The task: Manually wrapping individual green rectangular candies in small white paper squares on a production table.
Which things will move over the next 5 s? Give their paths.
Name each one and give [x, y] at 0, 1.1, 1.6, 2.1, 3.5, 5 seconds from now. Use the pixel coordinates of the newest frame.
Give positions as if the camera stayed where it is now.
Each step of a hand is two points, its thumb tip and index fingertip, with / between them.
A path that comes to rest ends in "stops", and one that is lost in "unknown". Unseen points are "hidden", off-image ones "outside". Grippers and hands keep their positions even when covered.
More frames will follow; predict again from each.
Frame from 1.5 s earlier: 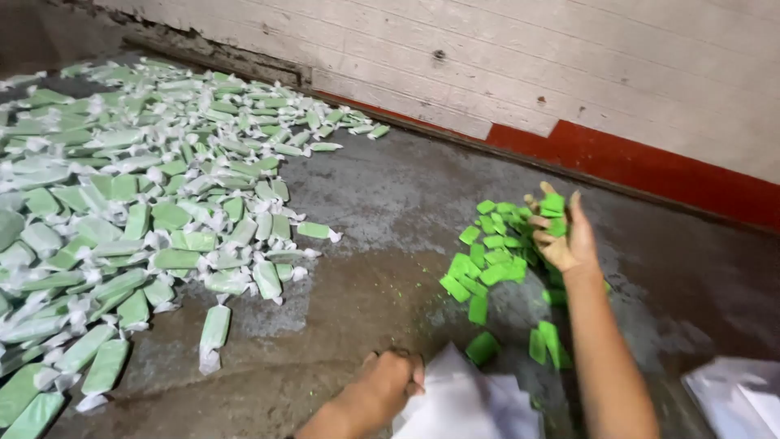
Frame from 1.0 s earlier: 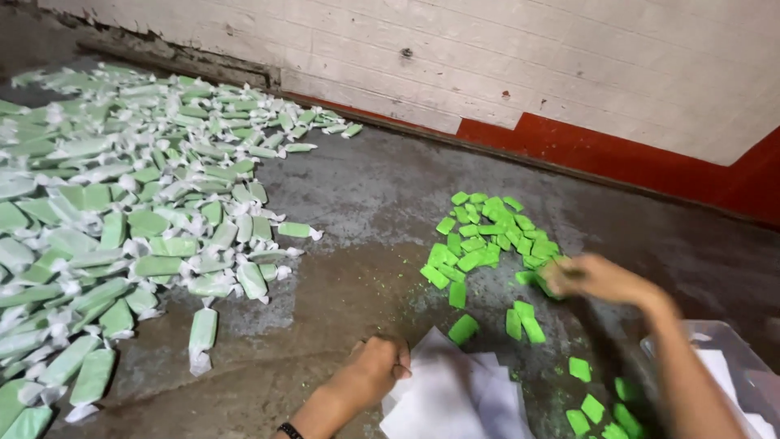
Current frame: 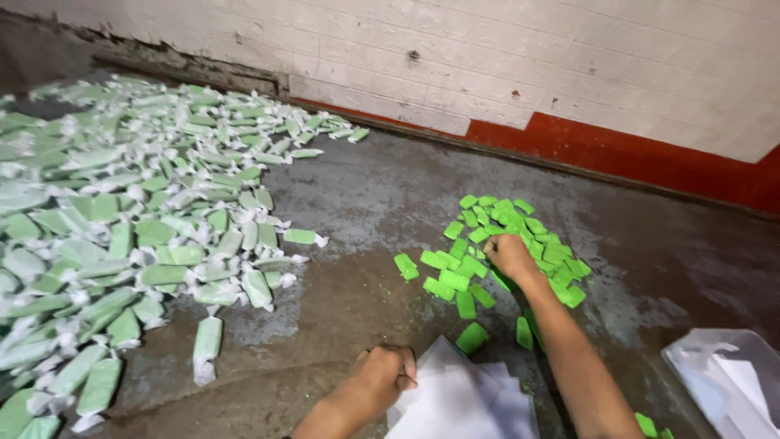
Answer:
left hand: [411, 383]/[413, 380] [388, 383]/[411, 384] [411, 382]/[413, 381] [414, 384]/[412, 381] [416, 367]/[415, 365] [417, 375]/[416, 378]
right hand: [492, 250]/[488, 257] [484, 275]/[472, 265] [466, 261]/[467, 259] [488, 284]/[489, 276] [482, 236]/[477, 216] [465, 222]/[465, 222]

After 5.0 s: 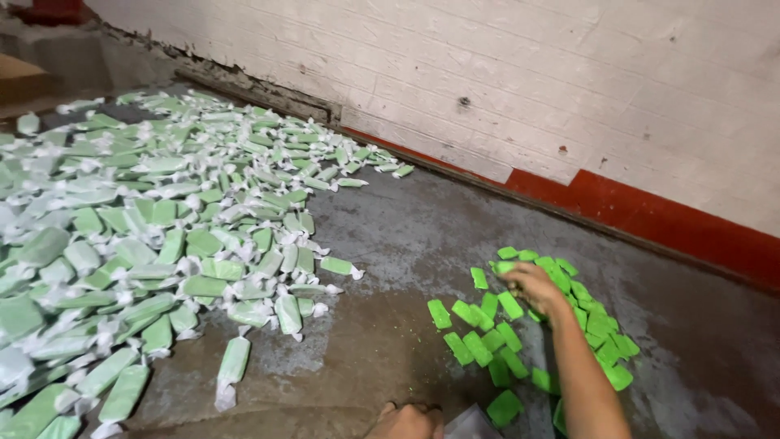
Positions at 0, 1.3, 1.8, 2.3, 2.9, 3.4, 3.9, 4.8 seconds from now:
green rectangular candy: [505, 409] [505, 409] [505, 409] outside [546, 424] [511, 434] outside [549, 414]
white paper square: hidden [487, 438] [455, 362] [479, 434] [484, 435] outside outside [552, 423]
left hand: [437, 437]/outside [452, 412]/[458, 405] [435, 374]/[424, 360] [473, 420]/[476, 426] [472, 426]/[478, 430] outside outside unknown
right hand: [502, 275]/[501, 275] outside/[561, 393] [546, 423]/[549, 416] outside/[545, 432] outside/[554, 426] outside outside/[525, 435] [575, 431]/[570, 423]

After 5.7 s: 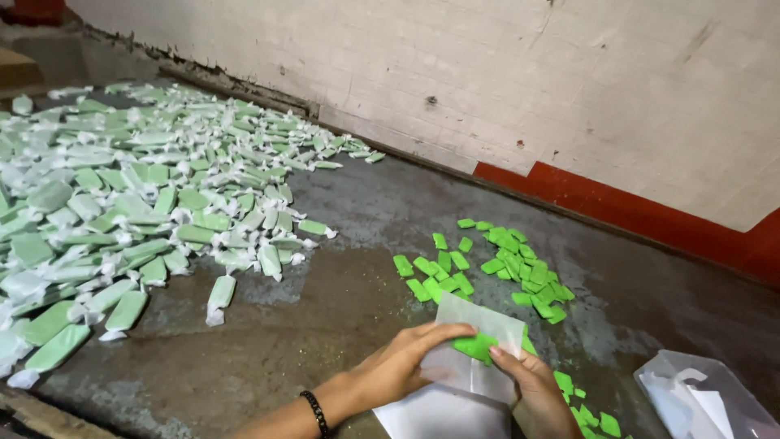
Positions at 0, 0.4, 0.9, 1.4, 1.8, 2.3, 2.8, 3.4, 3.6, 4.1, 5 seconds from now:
green rectangular candy: [475, 346] [465, 354] [455, 340] [447, 334] [463, 361] [472, 356] [473, 364] [468, 358] [470, 362] [478, 365] [477, 381]
white paper square: [478, 349] [463, 355] [449, 337] [447, 339] [465, 358] [473, 350] [475, 358] [468, 355] [470, 360] [485, 360] [477, 379]
left hand: [447, 369]/[473, 331] [462, 350]/[464, 307] [454, 346]/[449, 301] [444, 337]/[429, 297] [457, 361]/[443, 310] [460, 355]/[457, 328] [461, 361]/[460, 325] [459, 356]/[456, 328] [460, 361]/[457, 327] [476, 375]/[471, 370] [477, 375]/[479, 368]
right hand: [493, 352]/[481, 340] [476, 360]/[471, 347] [469, 360]/[469, 384] [542, 403]/[544, 419] [484, 369]/[473, 362] [484, 370]/[482, 362] [482, 378]/[480, 354] [482, 364]/[482, 370] [482, 367]/[478, 363] [477, 370]/[468, 368] [478, 370]/[476, 371]

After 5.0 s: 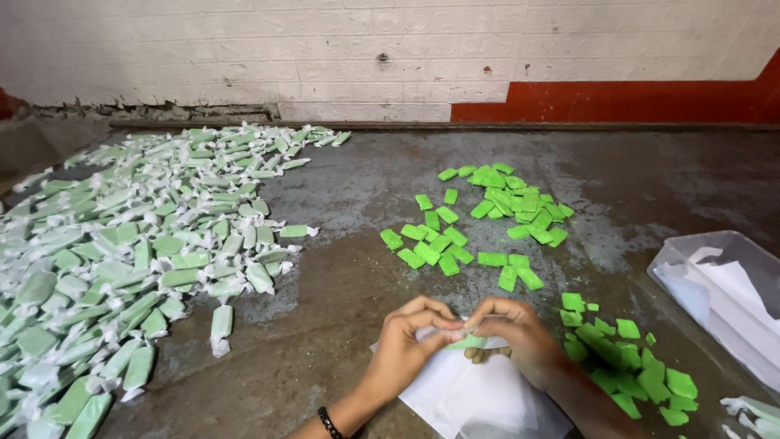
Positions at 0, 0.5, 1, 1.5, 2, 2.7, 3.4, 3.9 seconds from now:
green rectangular candy: [468, 340] [458, 317] [480, 321] [178, 121] hidden hidden hidden hidden
white paper square: [468, 338] [458, 317] [477, 321] [181, 114] hidden hidden hidden hidden
green rectangular candy: [530, 278] [530, 278] [530, 278] [530, 278] [530, 278] [529, 280] [452, 316] [450, 319]
white paper square: hidden hidden hidden hidden [451, 324] [408, 295] [441, 318] [448, 321]
left hand: [462, 336]/[463, 328] [443, 325]/[445, 300] [456, 336]/[445, 346] [402, 306]/[409, 312] [423, 327]/[426, 326] [407, 296]/[405, 287] [427, 305]/[431, 310] [437, 328]/[435, 308]
right hand: [471, 327]/[469, 329] [482, 313]/[470, 304] [503, 302]/[510, 308] [502, 301]/[498, 298] [467, 335]/[465, 324] [545, 286]/[544, 286] [472, 317]/[471, 317] [466, 327]/[462, 326]

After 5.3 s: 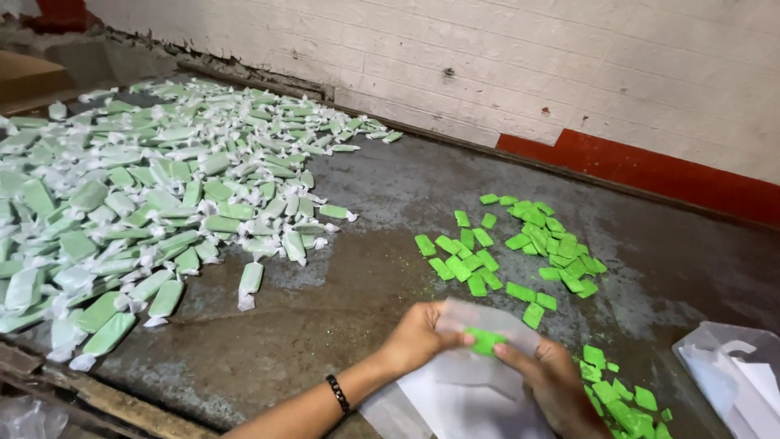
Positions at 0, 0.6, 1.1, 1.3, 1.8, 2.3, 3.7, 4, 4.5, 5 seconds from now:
green rectangular candy: [485, 341] [482, 336] [471, 332] [477, 342] [500, 351] [496, 343] hidden hidden hidden hidden
white paper square: [485, 348] [486, 329] [476, 321] [480, 330] [497, 349] [495, 343] hidden hidden hidden hidden
green rectangular candy: [533, 316] [533, 316] [533, 316] [533, 316] [533, 316] [533, 316] [529, 319] [531, 316] [483, 332] [476, 350]
white paper square: hidden hidden hidden hidden hidden hidden [401, 408] [438, 352] [464, 319] [472, 344]
left hand: [474, 340]/[477, 328] [479, 335]/[469, 331] [470, 324]/[450, 321] [476, 335]/[464, 303] [490, 369]/[495, 342] [476, 357]/[486, 324] [423, 368]/[421, 339] [420, 351]/[425, 350] [446, 309]/[447, 313] [463, 352]/[467, 319]
right hand: [497, 349]/[489, 340] [505, 344]/[491, 349] [504, 345]/[508, 299] [488, 347]/[510, 296] [516, 345]/[509, 340] [518, 338]/[506, 333] [550, 319]/[548, 313] [551, 320]/[541, 322] [507, 332]/[493, 321] [493, 353]/[483, 330]

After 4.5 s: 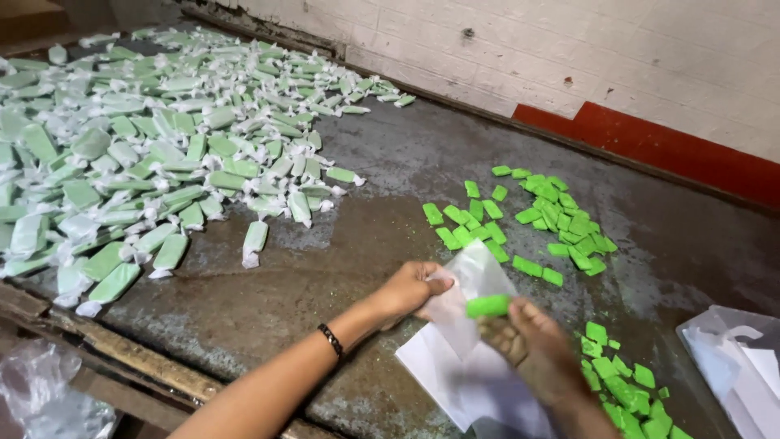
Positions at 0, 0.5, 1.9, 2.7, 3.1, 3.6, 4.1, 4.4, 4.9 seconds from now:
green rectangular candy: [487, 306] [481, 324] [490, 313] [498, 317] [496, 324] [513, 322] [504, 327] [503, 335] [511, 319]
white paper square: [469, 293] [475, 317] [490, 312] [493, 312] [491, 310] [503, 307] [496, 319] [495, 329] [504, 319]
left hand: [451, 282]/[452, 286] [466, 325]/[472, 292] [476, 309]/[479, 286] [489, 323]/[480, 322] [481, 315]/[471, 313] [478, 322]/[482, 270] [489, 322]/[491, 312] [485, 323]/[488, 322] [491, 315]/[487, 319]
right hand: [512, 308]/[498, 296] [496, 327]/[487, 305] [502, 321]/[495, 321] [494, 325]/[484, 315] [498, 313]/[517, 288] [515, 321]/[534, 282] [503, 320]/[519, 284] [512, 322]/[502, 324] [502, 326]/[504, 322]

